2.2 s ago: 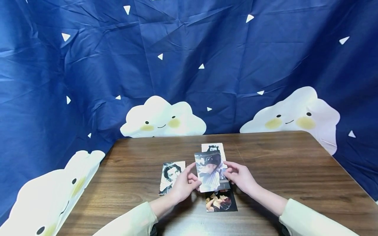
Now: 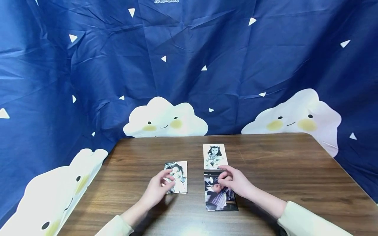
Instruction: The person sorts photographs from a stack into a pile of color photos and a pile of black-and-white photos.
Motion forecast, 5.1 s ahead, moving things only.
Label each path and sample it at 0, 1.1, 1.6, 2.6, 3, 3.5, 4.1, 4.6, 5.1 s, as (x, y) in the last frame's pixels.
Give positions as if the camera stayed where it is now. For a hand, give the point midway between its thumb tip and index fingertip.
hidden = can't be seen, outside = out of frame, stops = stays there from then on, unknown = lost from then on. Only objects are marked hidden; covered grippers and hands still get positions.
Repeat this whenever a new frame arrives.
black-and-white close-up portrait photo of a woman: (175, 177) (175, 177) (175, 176) (180, 171) (187, 164) (201, 158) (213, 150) (215, 151) (216, 155)
left hand: (178, 176) (168, 179) (169, 178) (172, 174) (179, 169) (193, 161) (206, 154) (208, 157) (209, 160)
right hand: (222, 174) (191, 179) (191, 177) (195, 171) (202, 165) (217, 159) (229, 151) (228, 154) (229, 157)

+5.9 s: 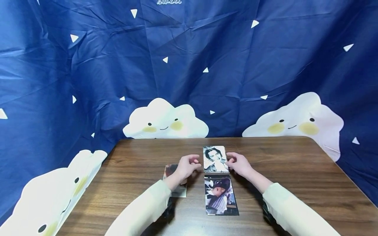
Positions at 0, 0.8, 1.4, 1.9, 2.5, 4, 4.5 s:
reddish color close-up photo of faces: (175, 180) (175, 180) (175, 180) (174, 180) (175, 179) (204, 174) (219, 186)
left hand: (204, 161) (167, 180) (169, 183) (168, 182) (168, 183) (195, 179) (209, 186)
right hand: (231, 158) (201, 178) (191, 183) (190, 184) (191, 184) (220, 172) (234, 181)

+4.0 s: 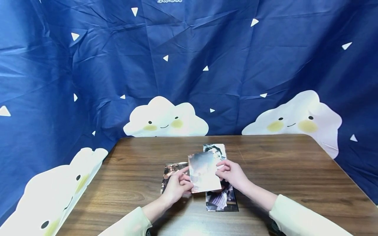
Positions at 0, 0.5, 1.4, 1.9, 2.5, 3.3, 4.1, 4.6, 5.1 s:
reddish color close-up photo of faces: (204, 172) (219, 183) (221, 190) stops
dark color photo of a dancing couple: (175, 178) (175, 178) (175, 178) (175, 178) (175, 178) (176, 177) (176, 174) (184, 170) (193, 167)
left hand: (195, 176) (210, 183) (212, 189) (200, 181) (171, 176) (171, 179) (169, 176) (176, 173) (185, 169)
right hand: (220, 169) (234, 178) (236, 184) (225, 174) (197, 176) (190, 179) (192, 175) (199, 169) (209, 165)

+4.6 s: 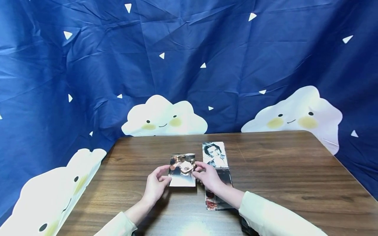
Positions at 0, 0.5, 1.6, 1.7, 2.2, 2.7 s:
dark color photo of a dancing couple: (182, 170) (192, 166) (216, 179) (217, 180) (219, 186) (220, 189)
left hand: (175, 172) (183, 169) (207, 179) (208, 180) (210, 185) (210, 189)
right hand: (198, 168) (208, 164) (233, 174) (234, 175) (235, 182) (235, 185)

